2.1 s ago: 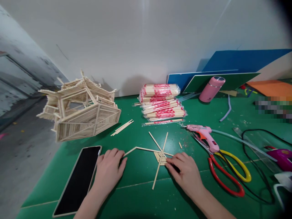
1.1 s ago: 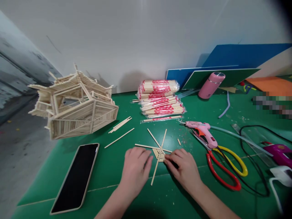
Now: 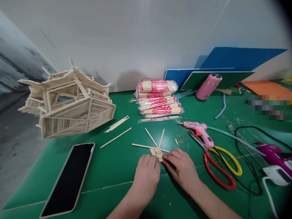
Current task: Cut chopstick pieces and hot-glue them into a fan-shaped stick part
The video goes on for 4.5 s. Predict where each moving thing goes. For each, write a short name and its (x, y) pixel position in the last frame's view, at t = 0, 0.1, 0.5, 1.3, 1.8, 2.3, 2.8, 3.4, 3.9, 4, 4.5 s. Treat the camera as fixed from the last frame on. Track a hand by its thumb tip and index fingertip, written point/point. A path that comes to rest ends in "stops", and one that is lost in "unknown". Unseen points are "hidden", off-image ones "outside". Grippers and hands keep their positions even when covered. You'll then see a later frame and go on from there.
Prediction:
star-shaped chopstick frame with slats: (158, 151) (158, 152) (158, 151) (157, 148) (156, 147) (153, 153) (153, 169) (153, 166) stops
left hand: (156, 164)/(159, 163) (156, 164)/(159, 163) (155, 164)/(159, 163) (153, 157)/(150, 161) (152, 156)/(151, 161) (148, 163)/(147, 169) (148, 182)/(149, 190) (153, 180)/(157, 175) (154, 178)/(157, 176) stops
right hand: (164, 161)/(162, 159) (164, 161)/(162, 159) (164, 160)/(161, 158) (163, 156)/(160, 154) (162, 155)/(159, 152) (159, 161)/(156, 158) (161, 179)/(157, 175) (162, 178)/(158, 174) (161, 178)/(157, 176) (163, 177)/(158, 174) (161, 160)/(155, 158)

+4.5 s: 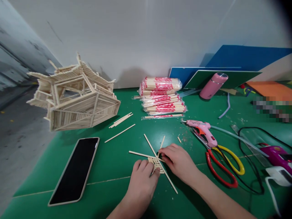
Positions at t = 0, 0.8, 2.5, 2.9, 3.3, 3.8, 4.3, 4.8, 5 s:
short cut chopstick piece: (179, 139) (179, 139) (179, 139) (179, 139) (179, 139) (179, 137) (159, 131) (152, 133) (152, 133)
left hand: (156, 171)/(159, 171) (157, 170)/(159, 170) (158, 166)/(163, 164) stops
right hand: (164, 156)/(159, 154) (174, 150)/(170, 148) (238, 125)/(238, 134) (282, 132)/(283, 148) (199, 144)/(198, 142) (182, 137)/(181, 138) (162, 132)/(161, 133) (174, 133)/(171, 130) (171, 159)/(167, 150)

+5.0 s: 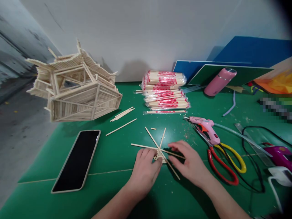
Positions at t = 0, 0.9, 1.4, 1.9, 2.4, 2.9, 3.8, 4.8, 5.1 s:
left hand: (160, 162)/(163, 160) (159, 160)/(160, 160) (158, 162)/(161, 156) (160, 160)/(162, 151) (159, 159)/(162, 151) (151, 162)/(154, 157) (160, 165)/(162, 160) (164, 169)/(166, 159) (164, 170)/(167, 158)
right hand: (172, 154)/(169, 145) (167, 162)/(163, 152) (172, 155)/(167, 150) (170, 150)/(165, 150) (169, 149)/(165, 151) (177, 157)/(172, 152) (172, 163)/(170, 163) (169, 160)/(167, 161) (169, 160)/(167, 161)

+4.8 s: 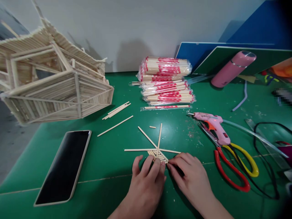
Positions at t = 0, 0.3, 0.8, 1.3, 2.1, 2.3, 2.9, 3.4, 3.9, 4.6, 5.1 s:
star-shaped chopstick frame with slats: (158, 152) (158, 152) (157, 153) (157, 153) (157, 153) (157, 153) (158, 154) (160, 163) (166, 166) (163, 162) (160, 155)
left hand: (165, 176)/(167, 164) (165, 178)/(168, 165) (139, 163)/(137, 173) (138, 163)/(137, 173) (137, 169)/(139, 166) (151, 176)/(149, 181) (155, 172)/(154, 179) (151, 183)/(152, 189) (150, 162)/(151, 164) (155, 185)/(152, 166) (148, 176)/(150, 163)
right hand: (171, 165)/(169, 166) (170, 165)/(168, 165) (194, 162)/(191, 159) (198, 159)/(193, 156) (202, 159)/(216, 145) (197, 158)/(203, 144) (176, 157)/(168, 144) (177, 172)/(171, 159) (174, 187)/(166, 171) (184, 166)/(176, 160) (175, 158)/(169, 156)

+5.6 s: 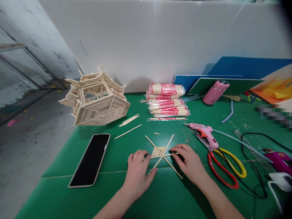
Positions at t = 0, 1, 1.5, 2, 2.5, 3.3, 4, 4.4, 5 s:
single long wooden chopstick: (128, 131) (128, 131) (128, 131) (128, 131) (128, 131) (128, 129) (155, 165) (171, 147) (163, 135)
left hand: (153, 167)/(153, 157) (153, 165)/(153, 155) (150, 162)/(149, 151) (145, 158)/(147, 149) (142, 143)/(140, 146) (133, 129)/(131, 128) (156, 164)/(155, 166) (146, 158)/(146, 159) (159, 175)/(159, 181)
right hand: (175, 154)/(171, 151) (184, 144)/(183, 136) (190, 138)/(188, 131) (193, 136)/(192, 127) (187, 139)/(185, 132) (189, 137)/(187, 129) (173, 173)/(168, 171) (186, 156)/(181, 159) (174, 140)/(172, 144)

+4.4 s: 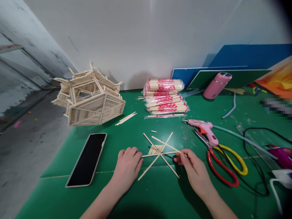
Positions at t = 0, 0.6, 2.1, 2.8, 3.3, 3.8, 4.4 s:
single long wooden chopstick: (168, 145) (159, 134) (162, 141) (155, 140) (165, 136) (166, 137) (147, 159)
left hand: (142, 157)/(143, 158) (155, 174)/(155, 180) (152, 165)/(151, 162) (156, 167)/(155, 159) (157, 170)/(158, 165) (164, 170)/(167, 164) (156, 159)/(161, 151)
right hand: (182, 155)/(178, 157) (171, 139)/(169, 142) (175, 149)/(172, 151) (168, 146)/(165, 149) (177, 145)/(173, 146) (179, 147)/(175, 147) (178, 157)/(173, 146)

